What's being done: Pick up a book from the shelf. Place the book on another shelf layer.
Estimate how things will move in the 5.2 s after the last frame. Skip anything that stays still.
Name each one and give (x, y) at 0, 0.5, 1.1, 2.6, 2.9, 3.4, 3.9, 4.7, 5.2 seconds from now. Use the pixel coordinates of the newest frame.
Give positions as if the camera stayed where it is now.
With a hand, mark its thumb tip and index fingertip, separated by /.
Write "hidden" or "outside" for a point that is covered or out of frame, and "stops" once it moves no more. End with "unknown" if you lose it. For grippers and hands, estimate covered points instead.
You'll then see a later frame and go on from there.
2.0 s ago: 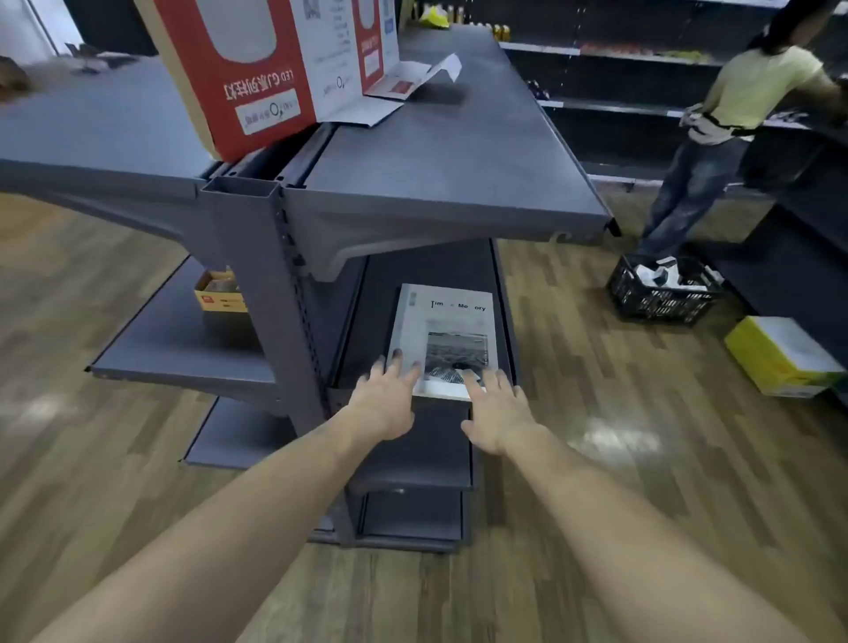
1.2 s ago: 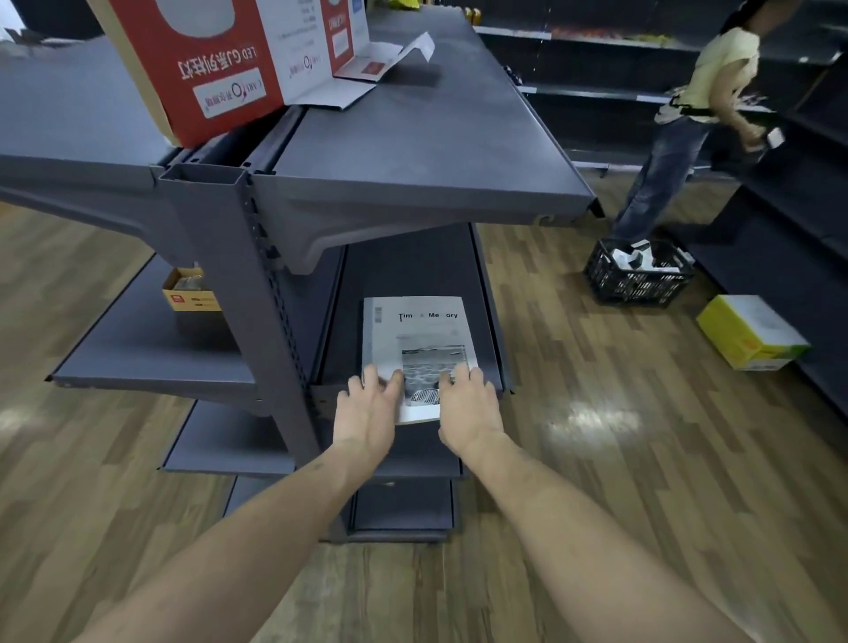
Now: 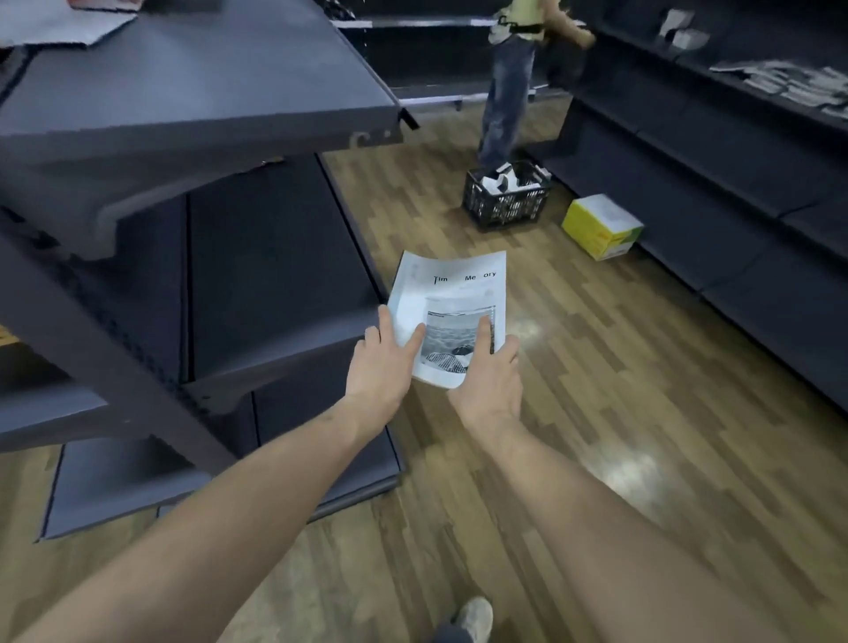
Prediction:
white Time Memory book with seascape photo: (448, 316) (613, 338) (668, 325) (779, 209) (797, 188) outside outside outside outside
left hand: (387, 367)/(420, 316) (553, 358)/(576, 329) (609, 336)/(630, 308) (725, 217)/(743, 202) (745, 195)/(760, 184) (803, 170)/(828, 153) outside (841, 112)/outside (835, 100)/outside
right hand: (456, 382)/(490, 319) (605, 393)/(650, 354) (657, 370)/(703, 342) (754, 232)/(800, 218) (774, 203)/(813, 195) (839, 185)/outside outside outside outside

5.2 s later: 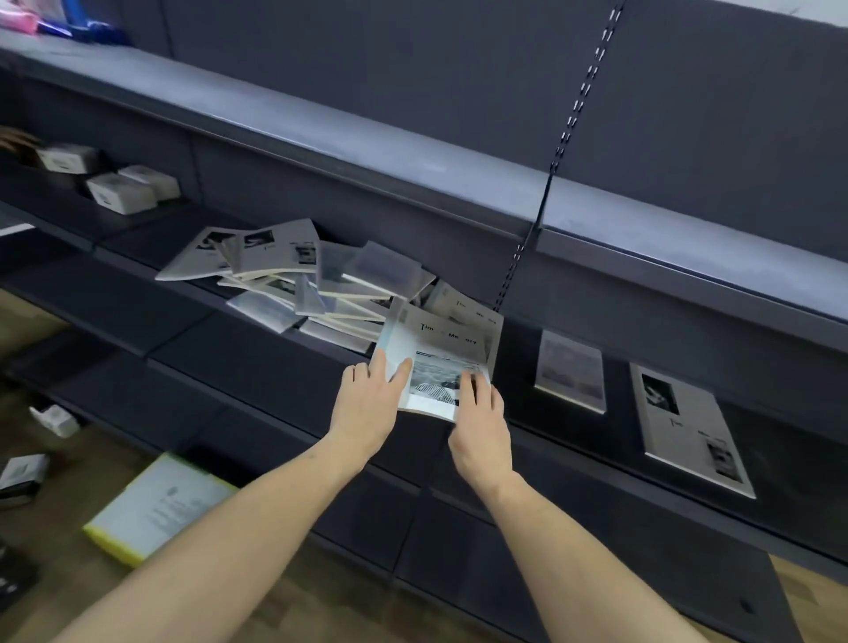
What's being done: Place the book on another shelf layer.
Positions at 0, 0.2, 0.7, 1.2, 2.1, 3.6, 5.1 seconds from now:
white Time Memory book with seascape photo: (433, 362) (443, 341) (444, 330) (447, 338) (580, 402) (694, 439) (685, 421)
left hand: (373, 408)/(402, 362) (386, 384)/(412, 341) (380, 382)/(408, 337) (392, 383)/(421, 339) (514, 437)/(552, 405) (681, 486)/(689, 446) (670, 446)/(663, 438)
right hand: (474, 427)/(470, 368) (480, 399)/(474, 347) (476, 380)/(470, 334) (480, 395)/(478, 349) (623, 480)/(621, 425) (707, 489)/(736, 458) (696, 466)/(714, 438)

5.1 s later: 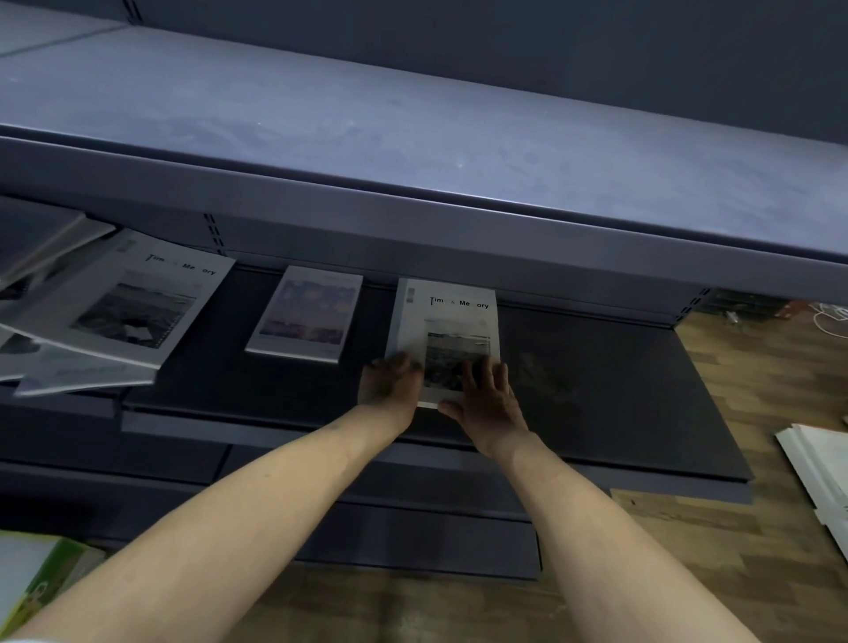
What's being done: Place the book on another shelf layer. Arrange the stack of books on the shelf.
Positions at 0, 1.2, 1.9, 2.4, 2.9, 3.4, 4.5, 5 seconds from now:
white Time Memory book with seascape photo: (126, 297) (126, 297) (137, 296) (149, 295) (146, 305) (139, 321) (156, 368) (143, 350)
left hand: (411, 383)/(413, 372) (279, 402)/(283, 366) (125, 370)/(94, 298) (78, 342)/(81, 297) (107, 380)/(87, 318) (30, 386)/(62, 345) outside outside
right hand: (441, 398)/(468, 356) (321, 402)/(335, 359) (122, 369)/(139, 323) (97, 363)/(128, 306) (55, 377)/(134, 321) (111, 394)/(140, 347) (124, 424)/(103, 392) (91, 400)/(88, 365)

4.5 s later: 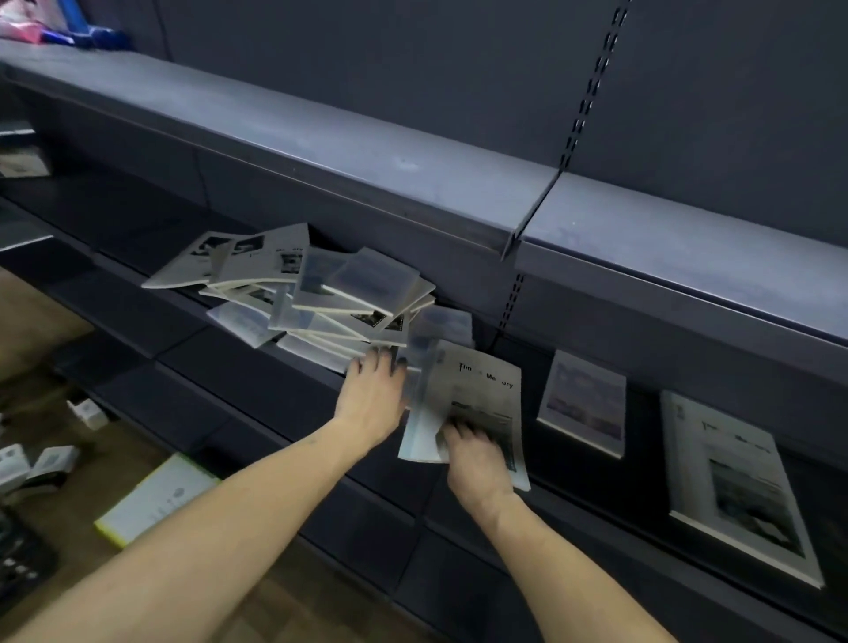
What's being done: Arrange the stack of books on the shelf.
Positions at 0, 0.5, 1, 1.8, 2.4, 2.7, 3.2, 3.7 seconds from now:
white Time Memory book with seascape photo: (468, 411) (438, 380) (433, 380) (444, 381) (445, 382) (447, 385) (445, 383) (482, 377)
white Time Memory book with two small photos: (371, 320) (369, 315) (363, 315) (389, 308) (392, 292) (403, 324) (404, 278) (432, 377)
left hand: (400, 395)/(394, 360) (345, 345)/(360, 313) (352, 318)/(367, 314) (401, 310)/(400, 308) (369, 298)/(395, 274) (375, 344)/(406, 320) (380, 281)/(408, 252) (433, 410)/(443, 387)
right hand: (467, 456)/(447, 422) (442, 426)/(433, 396) (437, 423)/(431, 395) (446, 423)/(435, 396) (446, 425)/(434, 398) (446, 425)/(436, 395) (447, 428)/(437, 392) (429, 445)/(432, 440)

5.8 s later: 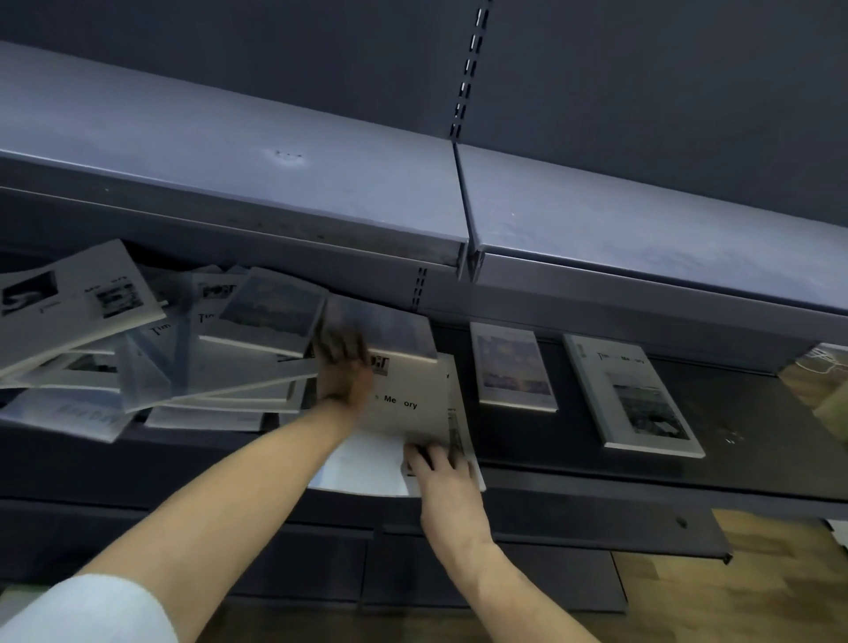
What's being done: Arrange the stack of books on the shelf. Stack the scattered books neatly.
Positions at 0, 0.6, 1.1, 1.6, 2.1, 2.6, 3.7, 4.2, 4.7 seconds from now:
white Time Memory book with two small photos: (387, 424) (404, 436) (415, 440) (422, 492) (463, 487) (582, 434) (644, 404) (633, 392) (637, 392)
left hand: (360, 362)/(344, 343) (424, 504)/(401, 409) (397, 555)/(405, 451) (377, 575)/(410, 488) (394, 587)/(423, 492) (540, 504)/(572, 429) (637, 457)/(635, 420) (621, 429)/(607, 409) (636, 437)/(629, 417)
right hand: (442, 502)/(411, 450) (435, 520)/(446, 442) (436, 532)/(462, 451) (446, 599)/(471, 495) (501, 590)/(526, 508) (630, 532)/(645, 451) (680, 469)/(675, 428) (672, 450)/(677, 410) (677, 442)/(653, 409)

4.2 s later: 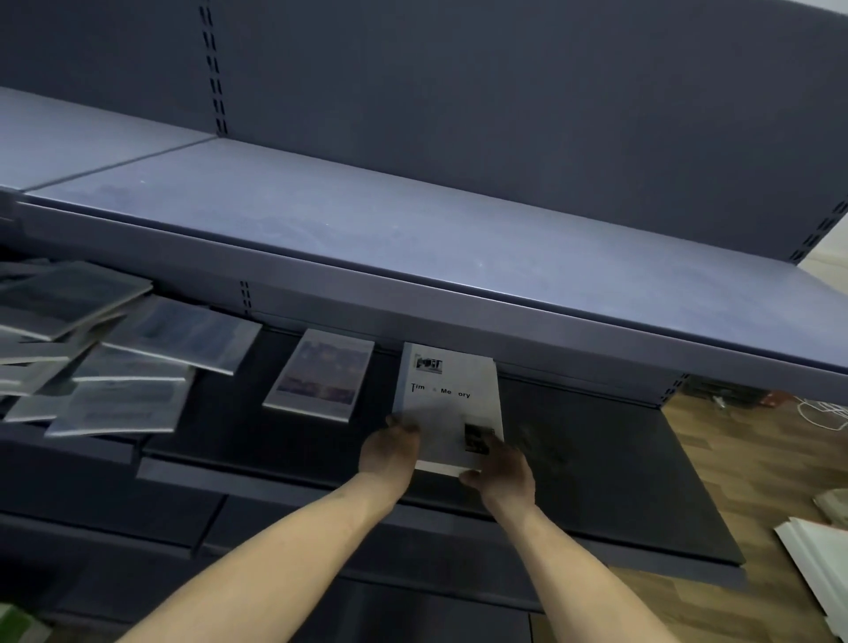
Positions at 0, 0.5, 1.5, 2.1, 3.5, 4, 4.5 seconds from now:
small frosted blue notebook: (183, 334) (183, 334) (186, 333) (185, 368) (305, 399) (320, 391) (320, 383)
left hand: (401, 442)/(400, 421) (417, 452)/(424, 431) (165, 373)/(162, 336) (165, 419)/(187, 392) (279, 437)/(264, 394) (257, 433)/(280, 394) (259, 463)/(270, 448)
right hand: (464, 471)/(487, 428) (469, 462)/(453, 425) (211, 448)/(209, 416) (148, 430)/(203, 378) (291, 440)/(304, 419) (303, 457)/(301, 426) (310, 452)/(315, 419)

